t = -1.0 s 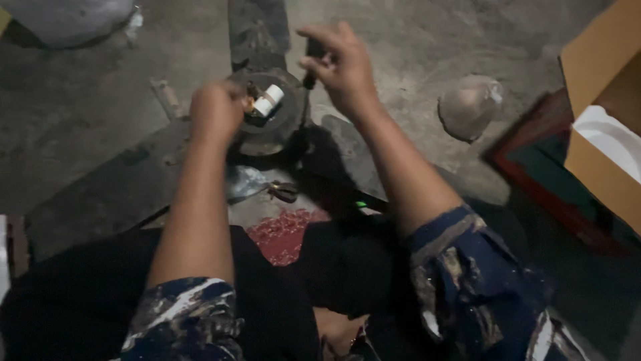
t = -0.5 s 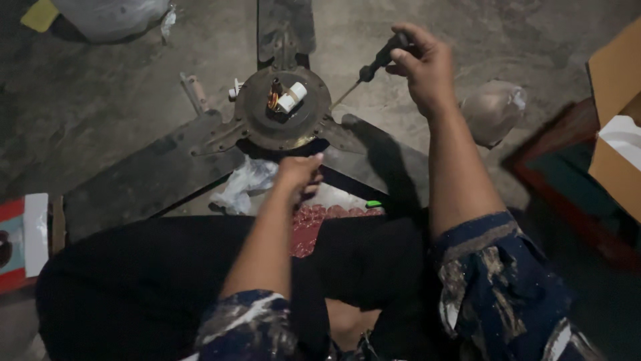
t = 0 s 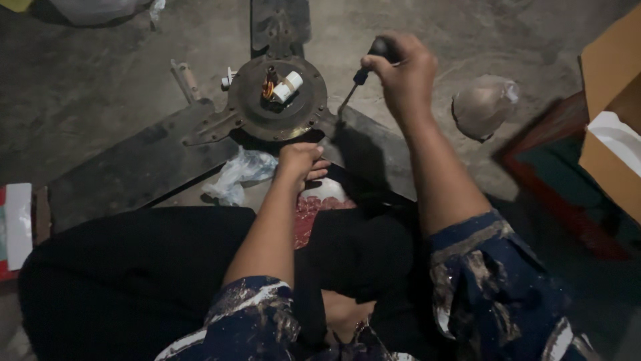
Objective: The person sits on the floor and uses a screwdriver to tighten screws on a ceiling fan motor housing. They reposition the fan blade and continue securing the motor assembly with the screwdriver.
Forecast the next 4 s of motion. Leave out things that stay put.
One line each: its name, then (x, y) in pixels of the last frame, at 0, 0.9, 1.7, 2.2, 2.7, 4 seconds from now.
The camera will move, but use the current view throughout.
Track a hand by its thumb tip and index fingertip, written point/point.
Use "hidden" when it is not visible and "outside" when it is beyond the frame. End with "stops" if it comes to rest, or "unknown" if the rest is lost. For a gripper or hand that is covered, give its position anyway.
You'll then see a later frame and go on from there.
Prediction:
black-handled screwdriver: (362, 75) (361, 69) (332, 76) (315, 80) (337, 70) (355, 76)
left hand: (320, 148)/(321, 147) (309, 142)/(311, 139) (300, 136)/(302, 134) (303, 139)/(307, 135) (303, 138)/(305, 137) (285, 113)/(262, 74)
right hand: (368, 56)/(381, 37) (375, 44)/(387, 36) unknown

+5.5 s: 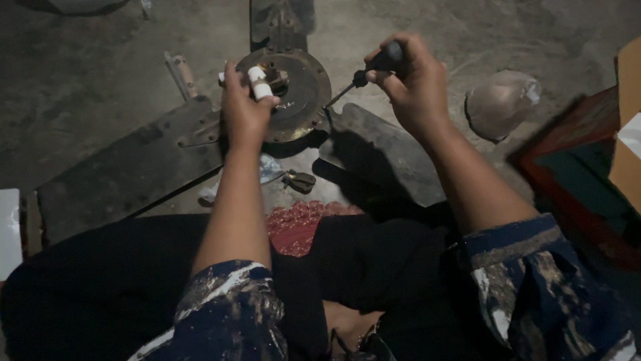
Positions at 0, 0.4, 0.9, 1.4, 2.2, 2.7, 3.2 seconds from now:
black-handled screwdriver: (362, 78) (361, 76) (340, 63) (341, 78) (345, 82) (342, 80) (366, 72)
fan motor shaft with white capacitor: (265, 82) (274, 67) (283, 69) (277, 65) (285, 72) (291, 77) (286, 75)
left hand: (276, 101)/(232, 62) (276, 94)/(254, 68) (283, 90)/(261, 59) (297, 89)/(264, 68) (299, 89)/(264, 62) (296, 93)/(271, 55) (299, 92)/(264, 56)
right hand: (371, 71)/(382, 49) (370, 70)/(381, 45) (340, 54)/(361, 22) (338, 69)/(351, 41) (328, 53)/(356, 46) (344, 61)/(351, 45) (372, 46)/(392, 46)

